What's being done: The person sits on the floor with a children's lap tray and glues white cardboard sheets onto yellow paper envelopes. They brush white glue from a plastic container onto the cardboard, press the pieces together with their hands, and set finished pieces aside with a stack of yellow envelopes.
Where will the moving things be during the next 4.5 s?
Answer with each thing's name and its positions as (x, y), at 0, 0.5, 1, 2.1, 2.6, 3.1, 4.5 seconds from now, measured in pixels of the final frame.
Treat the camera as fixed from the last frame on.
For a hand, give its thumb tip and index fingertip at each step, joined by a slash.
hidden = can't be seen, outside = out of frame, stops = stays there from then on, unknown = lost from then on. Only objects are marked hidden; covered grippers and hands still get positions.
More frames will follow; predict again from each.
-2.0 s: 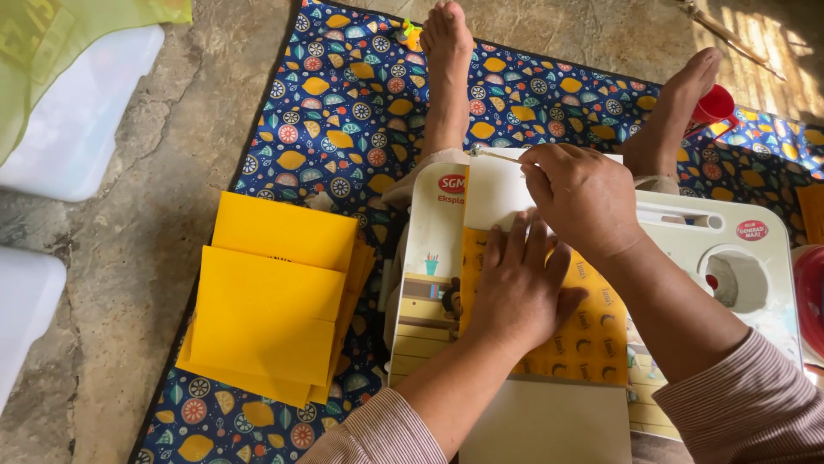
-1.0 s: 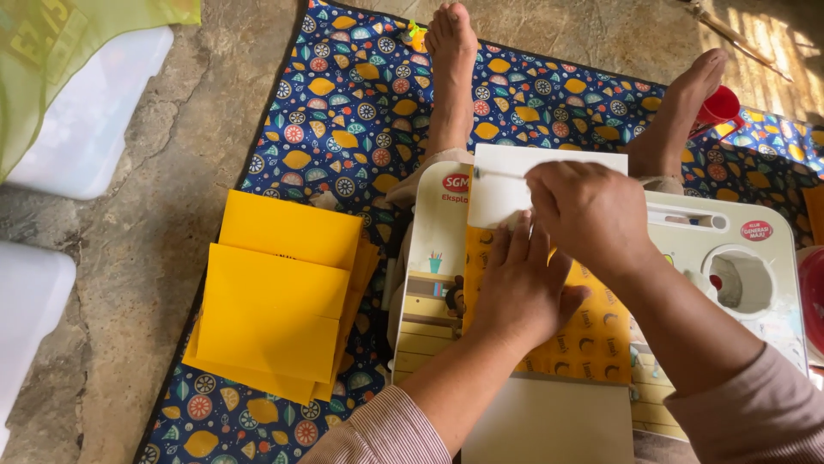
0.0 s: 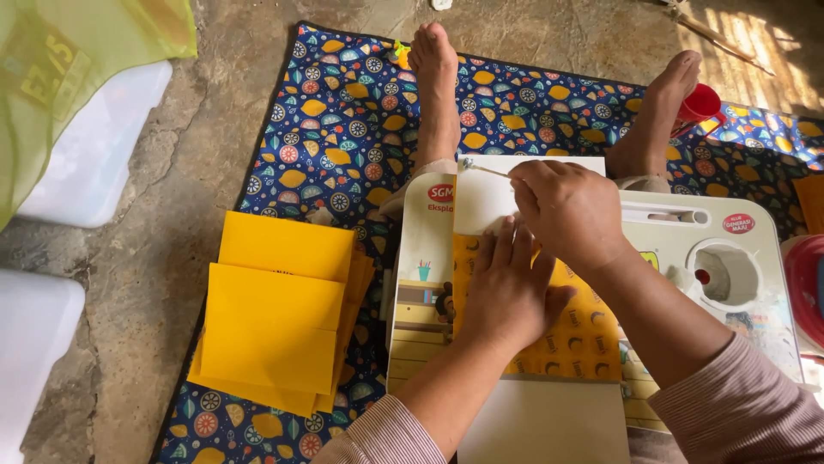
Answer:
thin glue brush: (496, 173) (627, 180) (629, 208) (640, 256) outside outside (812, 343)
left hand: (569, 288)/(548, 246) (570, 289)/(551, 236) (572, 289)/(553, 239) (578, 288)/(558, 243) (569, 294)/(552, 244) (562, 301)/(547, 256) (556, 301)/(543, 262)
right hand: (525, 183)/(521, 176) (671, 195)/(665, 189) (669, 220)/(664, 223) (681, 275)/(674, 271) outside outside outside

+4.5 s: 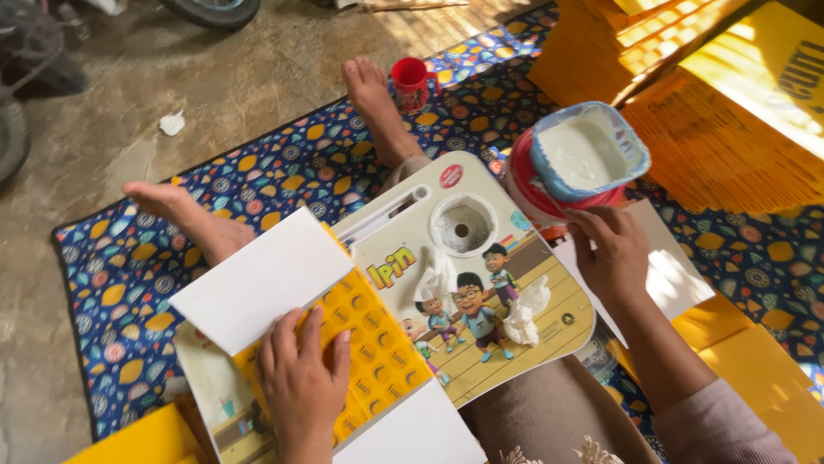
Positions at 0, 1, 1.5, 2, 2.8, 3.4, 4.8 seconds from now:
crumpled white tissue: (436, 280) (436, 280) (436, 280) (436, 280) (436, 280) (436, 266) (324, 281)
left hand: (345, 336)/(317, 310) (366, 369)/(332, 341) (354, 389)/(354, 392) (251, 367)/(255, 335) (304, 353)/(278, 308) (312, 345)/(281, 300) (262, 340)/(262, 297)
right hand: (572, 226)/(570, 215) (222, 305)/(296, 294) (256, 320)/(287, 304) (307, 377)/(290, 319) (311, 367)/(323, 274) (434, 290)/(427, 260) (331, 349)/(335, 276)

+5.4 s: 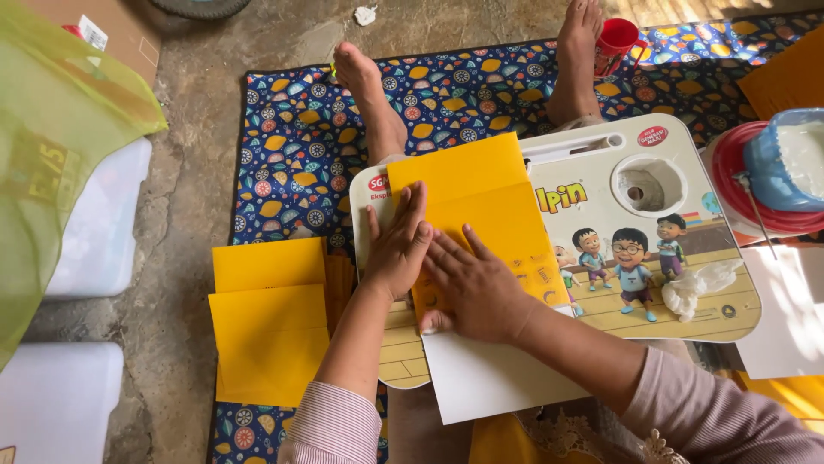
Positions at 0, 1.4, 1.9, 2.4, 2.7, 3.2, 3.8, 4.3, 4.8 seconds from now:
crumpled white tissue: hidden (522, 229) (509, 184) (563, 236) (632, 242) (627, 245) (611, 229) (602, 215) (605, 209)
left hand: (424, 220)/(422, 183) (441, 226)/(421, 188) (468, 250)/(431, 192) stops
right hand: (414, 331)/(416, 248) (513, 314)/(526, 237) (481, 251)/(507, 189) (577, 250)/(565, 228) (617, 234)/(625, 225) (608, 231)/(612, 219) (619, 232)/(610, 226) (612, 235)/(600, 231) (602, 237)/(595, 229)

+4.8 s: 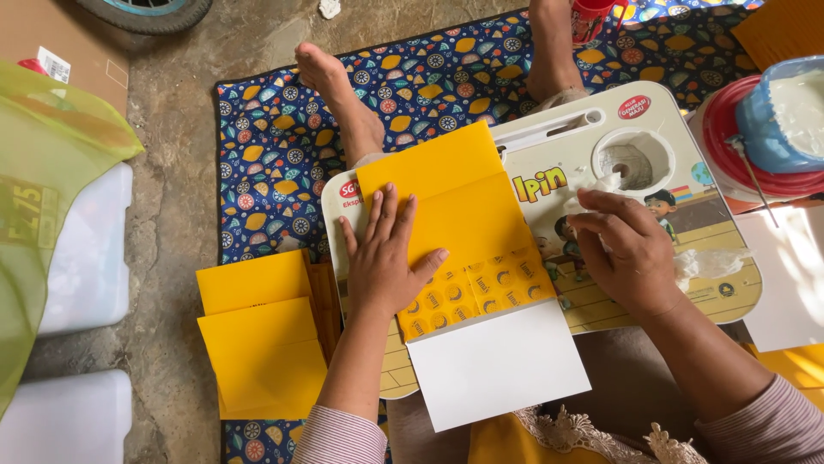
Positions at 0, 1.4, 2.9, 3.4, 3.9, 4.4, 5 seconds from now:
thin glue brush: (754, 182) (754, 182) (796, 180) outside outside outside (647, 268)
crumpled white tissue: (588, 191) (573, 190) (555, 199) stops
left hand: (444, 248)/(411, 196) (443, 255)/(411, 206) (445, 273)/(406, 215) (419, 277)/(394, 225) (422, 275)/(397, 223) (427, 267)/(402, 218) (437, 256)/(405, 214)
right hand: (584, 225)/(575, 218) (586, 189)/(578, 179) (820, 209)/(814, 196) outside outside outside (662, 272)/(648, 272)

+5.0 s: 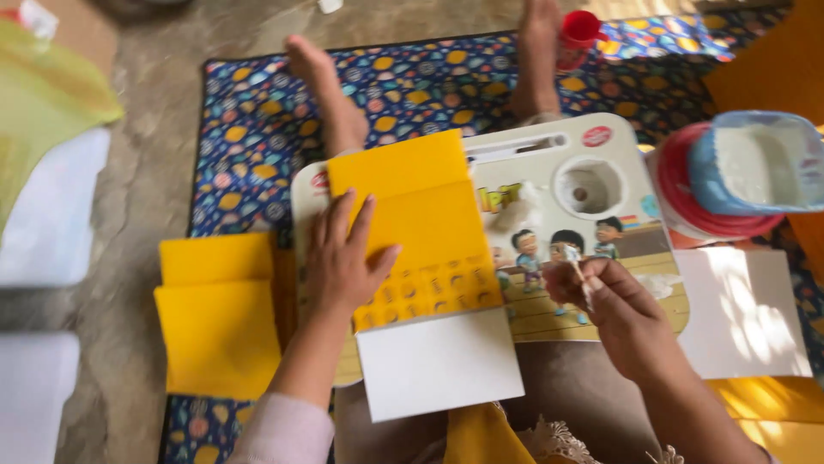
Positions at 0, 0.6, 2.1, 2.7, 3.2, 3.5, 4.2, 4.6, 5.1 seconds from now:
thin glue brush: (582, 278) (489, 267) (516, 302) (474, 261) (505, 328) (503, 315) (428, 357) (378, 380) (378, 371)
yellow patterned envelope with white flaps: (420, 275) (408, 286) (372, 253) (373, 249) (373, 249) (373, 249) (383, 239) (385, 239) (392, 237)
left hand: (397, 245)/(371, 200) (339, 265)/(329, 245) (459, 381)/(442, 339) (459, 379)/(443, 338) (456, 376)/(444, 336) (446, 385)/(435, 344) (343, 323)/(335, 307) (338, 323)/(332, 308) (334, 324)/(330, 309)
right hand: (594, 283)/(582, 282) (501, 270)/(496, 275) (543, 314)/(540, 307) (509, 264)/(506, 259) (538, 335)/(534, 330) (534, 323)/(535, 320) (458, 355)/(459, 352) (408, 373)/(410, 371) (410, 366)/(412, 362)

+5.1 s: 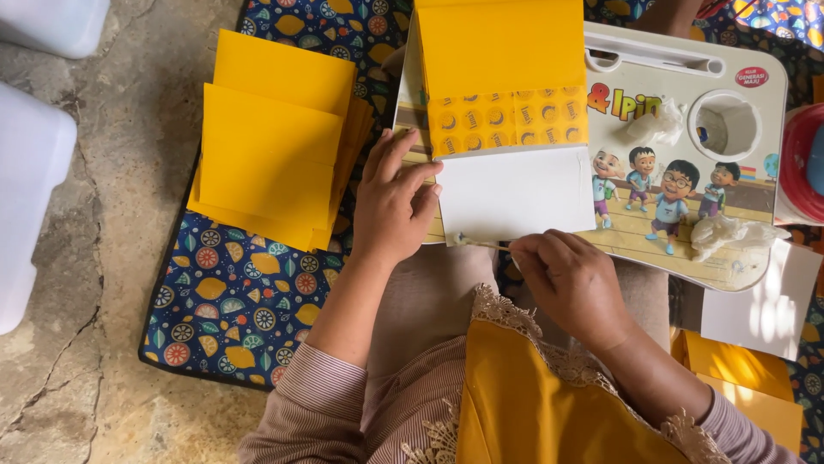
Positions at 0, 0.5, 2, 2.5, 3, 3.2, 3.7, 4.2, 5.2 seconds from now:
thin glue brush: (488, 245) (477, 183) (485, 246) (513, 247) (534, 244) (566, 241) (628, 203) (622, 189) (626, 210)
left hand: (437, 184)/(440, 166) (430, 187)/(432, 146) (431, 187)/(441, 151) (446, 190)/(441, 152) (449, 191)/(443, 152) (449, 192)/(444, 153) (451, 190)/(448, 149) stops
right hand: (522, 252)/(523, 250) (507, 185)/(508, 181) (520, 254)/(518, 259) (547, 260)/(542, 253) (574, 256)/(571, 253) (604, 256)/(602, 250) (659, 225)/(658, 218) (644, 209)/(645, 202) (653, 237)/(651, 235)

